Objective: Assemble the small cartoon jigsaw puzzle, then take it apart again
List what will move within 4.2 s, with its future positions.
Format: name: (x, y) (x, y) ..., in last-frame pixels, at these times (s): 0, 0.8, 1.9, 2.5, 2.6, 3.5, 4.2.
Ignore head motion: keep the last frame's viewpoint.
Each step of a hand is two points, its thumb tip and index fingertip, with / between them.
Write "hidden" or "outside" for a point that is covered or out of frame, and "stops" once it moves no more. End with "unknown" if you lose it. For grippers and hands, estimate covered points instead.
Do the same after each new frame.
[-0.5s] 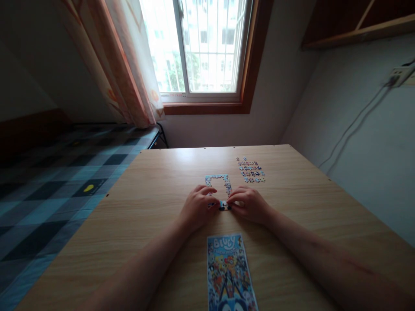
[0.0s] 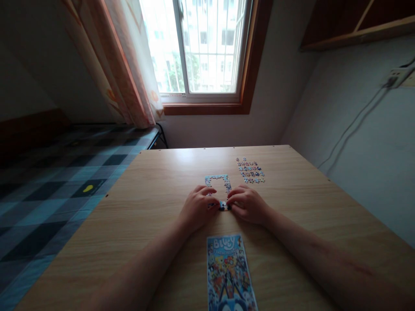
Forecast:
left hand: (217, 205)/(220, 206) (216, 204)/(220, 207) (215, 204)/(219, 206) (197, 182)/(199, 186) (199, 183)/(200, 186) (207, 193)/(207, 186) (203, 189)/(206, 184)
right hand: (232, 206)/(227, 207) (234, 201)/(230, 206) (233, 201)/(228, 206) (240, 192)/(230, 191) (239, 192)/(230, 189) (230, 198)/(225, 188) (234, 191)/(228, 183)

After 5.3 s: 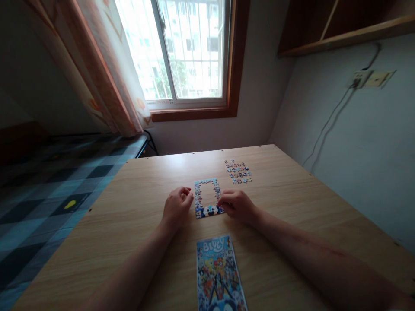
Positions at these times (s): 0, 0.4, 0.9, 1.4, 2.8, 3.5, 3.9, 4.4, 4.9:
right hand: (223, 204)/(219, 209) (222, 204)/(219, 210) (223, 204)/(218, 209) (223, 204)/(218, 210) (222, 205)/(219, 210) (221, 209)/(220, 214) (254, 174)/(247, 172) (248, 181)/(245, 177) (246, 187)/(246, 187)

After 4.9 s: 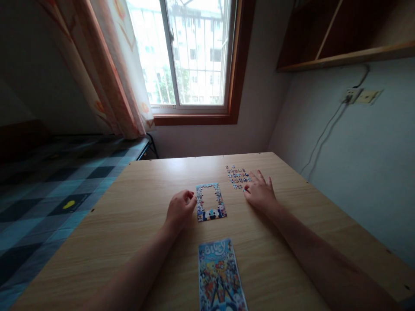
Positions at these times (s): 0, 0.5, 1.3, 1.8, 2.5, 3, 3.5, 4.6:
small jigsaw piece: (246, 186) (250, 189) (229, 197) (226, 198) (223, 198) (215, 191) stops
left hand: (194, 197)/(194, 201) (195, 198)/(196, 199) (201, 205)/(203, 200) (202, 208)/(204, 204) (204, 206)/(205, 198) stops
right hand: (247, 192)/(246, 192) (252, 199)/(250, 198) (230, 197)/(231, 199) (230, 199)/(226, 198) (228, 200)/(224, 201) (217, 191)/(213, 187) (219, 190)/(217, 190) (215, 194)/(214, 193)

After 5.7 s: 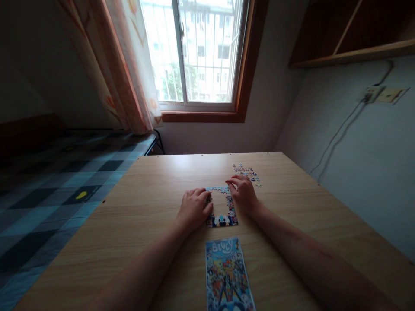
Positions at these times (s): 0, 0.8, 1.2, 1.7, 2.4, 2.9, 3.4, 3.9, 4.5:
small jigsaw piece: (242, 185) (242, 185) (242, 185) (242, 185) (242, 185) (242, 185) (241, 195) (241, 197) (240, 200)
right hand: (228, 183)/(225, 183) (228, 181)/(225, 179) (257, 156)/(256, 154) (253, 178)/(248, 171) (255, 181)/(250, 178) (249, 185)/(244, 183) (246, 192)/(241, 193) (246, 199)/(243, 198) (245, 201)/(242, 201)

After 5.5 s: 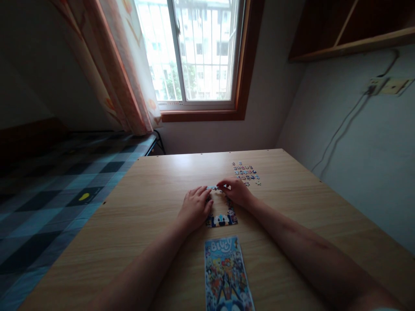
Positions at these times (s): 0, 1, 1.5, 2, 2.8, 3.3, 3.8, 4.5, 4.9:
left hand: (211, 201)/(212, 190) (203, 186)/(204, 181) (208, 192)/(214, 188) (214, 193)/(217, 191) (213, 193)/(218, 192) (214, 193)/(219, 192) (213, 193)/(218, 192) stops

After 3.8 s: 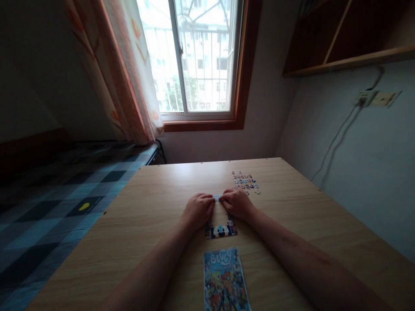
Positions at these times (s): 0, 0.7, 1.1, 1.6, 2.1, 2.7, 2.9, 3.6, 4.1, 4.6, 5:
small jigsaw piece: hidden hidden hidden hidden hidden (235, 193) (235, 192) (232, 191) (221, 196) (216, 200) (213, 196)
left hand: (213, 203)/(218, 202) (215, 204)/(219, 199) (216, 203)/(218, 199) (201, 190)/(206, 188) (196, 188)/(202, 187) (195, 188)/(199, 184) (195, 188)/(200, 184) (199, 189)/(202, 186) (210, 199)/(213, 195) (217, 201)/(219, 198) (210, 197)/(212, 195)
right hand: (223, 201)/(219, 202) (222, 200)/(219, 201) (223, 200)/(219, 199) (241, 181)/(236, 183) (235, 187)/(235, 181) (236, 187)/(235, 188) (233, 194)/(234, 193) (233, 191)/(232, 192) (219, 198)/(218, 182) (216, 201)/(214, 187) (217, 197)/(214, 197)

